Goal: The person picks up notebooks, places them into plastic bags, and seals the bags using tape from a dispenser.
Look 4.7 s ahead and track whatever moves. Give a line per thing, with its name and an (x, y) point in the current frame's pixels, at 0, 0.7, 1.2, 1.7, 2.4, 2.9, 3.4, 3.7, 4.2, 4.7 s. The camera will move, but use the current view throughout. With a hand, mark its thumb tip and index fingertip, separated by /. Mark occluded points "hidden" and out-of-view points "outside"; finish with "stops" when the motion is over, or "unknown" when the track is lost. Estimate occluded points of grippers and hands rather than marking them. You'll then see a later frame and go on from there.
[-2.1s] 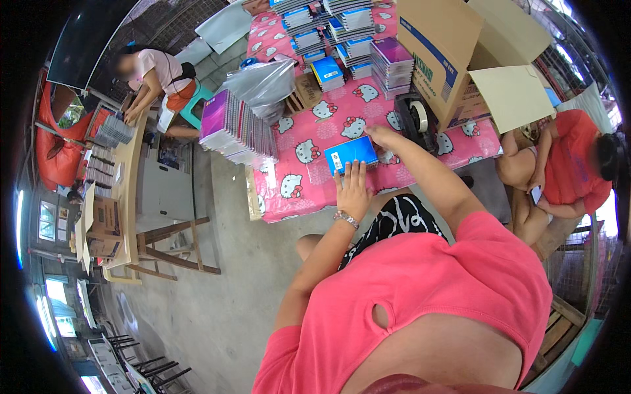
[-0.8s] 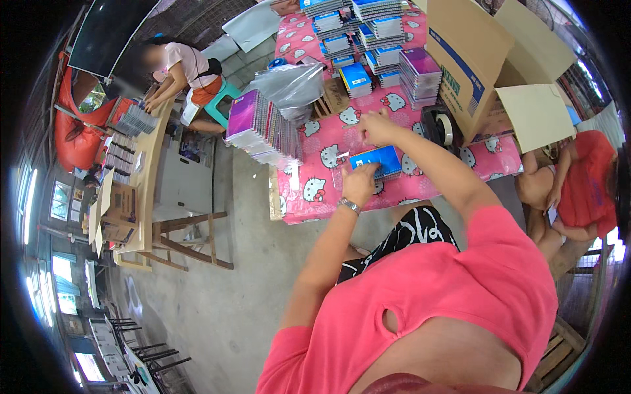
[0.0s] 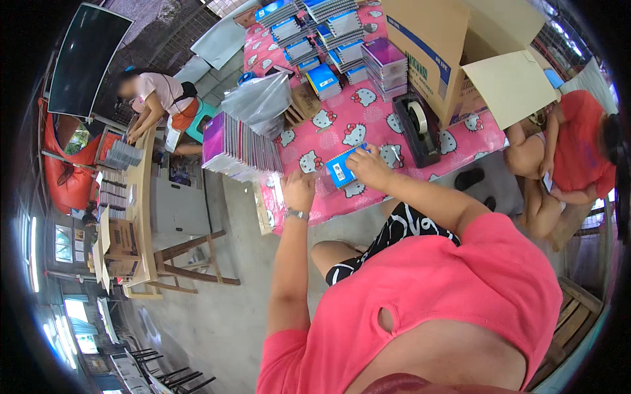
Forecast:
bundle of spiral notebooks in clear plastic: (348, 166) (361, 159) (359, 158) (356, 159) (356, 160) (356, 162) (354, 166) stops
left hand: (312, 181)/(312, 172) (349, 169)/(345, 159) (347, 165)/(344, 164) (349, 167)/(346, 168) (361, 175)/(351, 167) (358, 180)/(351, 168) (359, 180)/(353, 169) (359, 181)/(349, 167) (357, 189)/(346, 171) (320, 150)/(324, 157)
right hand: (356, 168)/(353, 166) (375, 135)/(370, 129) (353, 203)/(351, 176) (344, 200)/(345, 168) (435, 140)/(435, 143) (424, 171)/(426, 172) (356, 166)/(362, 164) (359, 171)/(364, 165) (367, 163)/(376, 149) (355, 182)/(355, 183)

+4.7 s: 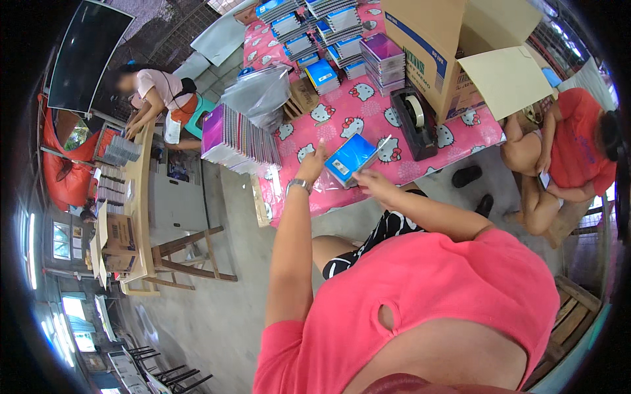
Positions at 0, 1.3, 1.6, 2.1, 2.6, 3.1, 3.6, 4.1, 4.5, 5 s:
left hand: (322, 140)/(326, 149) (347, 172)/(328, 152) (312, 168)/(308, 160) (344, 183)/(323, 166) (343, 182)/(322, 159) (338, 178)/(333, 159) (345, 179)/(344, 156) (357, 185)/(357, 154) stops
right hand: (357, 173)/(356, 174) (371, 173)/(366, 140) (373, 164)/(355, 143) (366, 181)/(364, 144) (366, 159)/(346, 158) (366, 172)/(343, 165) (436, 135)/(438, 136) (439, 153)/(439, 154) (360, 142)/(365, 146) (355, 146)/(361, 135)

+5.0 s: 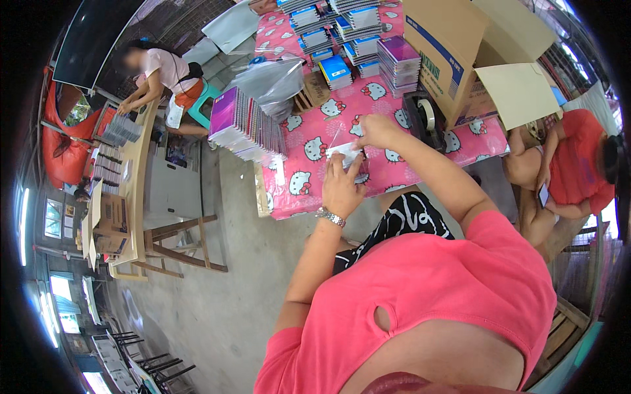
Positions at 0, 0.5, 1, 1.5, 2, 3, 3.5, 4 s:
left hand: (359, 185)/(358, 155) (344, 167)/(343, 156) (340, 150)/(341, 145) (345, 167)/(339, 148) (342, 161)/(336, 155) (341, 158)/(337, 145) stops
right hand: (359, 145)/(366, 134) (349, 163)/(347, 153) (345, 136)/(345, 133) (355, 166)/(343, 130) (350, 156)/(350, 127) (446, 146)/(445, 146) (370, 137)/(375, 143) (345, 147)/(352, 133)

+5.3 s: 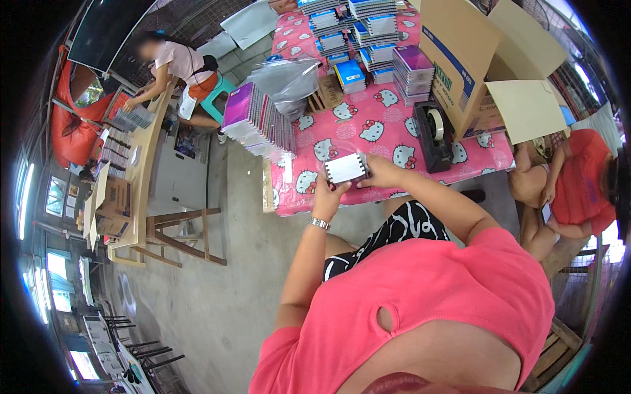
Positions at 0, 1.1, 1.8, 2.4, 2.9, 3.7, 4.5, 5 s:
left hand: (347, 183)/(333, 168) (342, 177)/(337, 164) (345, 169)/(343, 164) (382, 184)/(361, 159) (374, 182)/(364, 161) (369, 184)/(360, 161) (336, 162)/(325, 141) (345, 176)/(341, 162)
right hand: (358, 186)/(353, 156) (373, 174)/(354, 167) (372, 184)/(352, 174) (446, 151)/(447, 152) (436, 173)/(437, 174) (358, 157)/(365, 146) (343, 147)/(336, 135) (356, 180)/(343, 145)

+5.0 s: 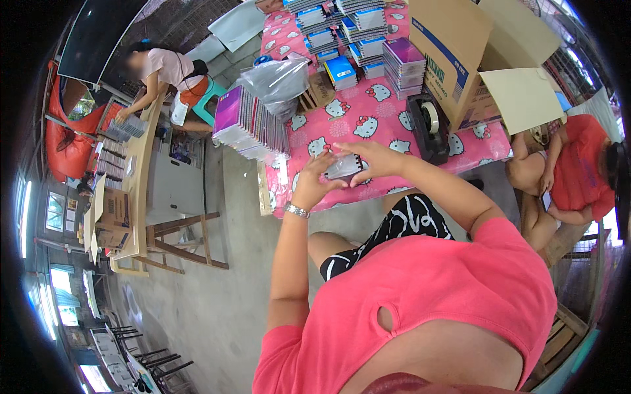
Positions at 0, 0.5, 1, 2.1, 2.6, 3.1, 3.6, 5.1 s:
bundle of spiral notebooks in clear plastic: (343, 168) (338, 161) (345, 166) (343, 168) (344, 169) (345, 167) (346, 168) (380, 56)
left hand: (340, 175)/(334, 161) (338, 168)/(332, 164) (335, 161)/(327, 159) (336, 164)/(336, 151) (337, 165)/(338, 152) (337, 166)/(337, 147) (335, 165)/(342, 154) (317, 173)/(316, 166)
right hand: (351, 178)/(335, 144) (345, 165)/(341, 133) (445, 138)/(449, 132) (384, 154)/(386, 158) (343, 157)/(348, 140) (341, 147)/(348, 156) (352, 142)/(344, 147) (375, 58)/(384, 45)

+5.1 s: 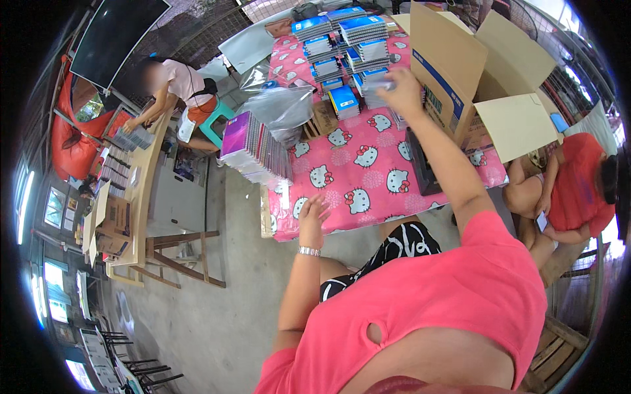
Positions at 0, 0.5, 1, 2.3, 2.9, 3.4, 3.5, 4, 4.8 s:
bundle of spiral notebooks in clear plastic: (383, 89) (402, 72) stops
clear plastic bag: hidden hidden (281, 106) (289, 93) (280, 79) (318, 159) (319, 166) (340, 151) (340, 188)
left hand: (319, 199)/(318, 193) (314, 202)/(309, 197) (315, 205)/(301, 199) (319, 203)/(305, 198) (318, 205)/(303, 200) (298, 199)/(298, 198) (304, 198)/(299, 196) (344, 191)/(329, 174) (319, 176)/(309, 166)
right hand: (378, 91)/(386, 78) (396, 84)/(405, 69) (316, 103)/(317, 100) (283, 71)/(291, 54) (310, 79)/(306, 74) (313, 196)/(314, 186) (314, 178)/(318, 172) (362, 153)/(363, 149) (370, 174)/(370, 178)

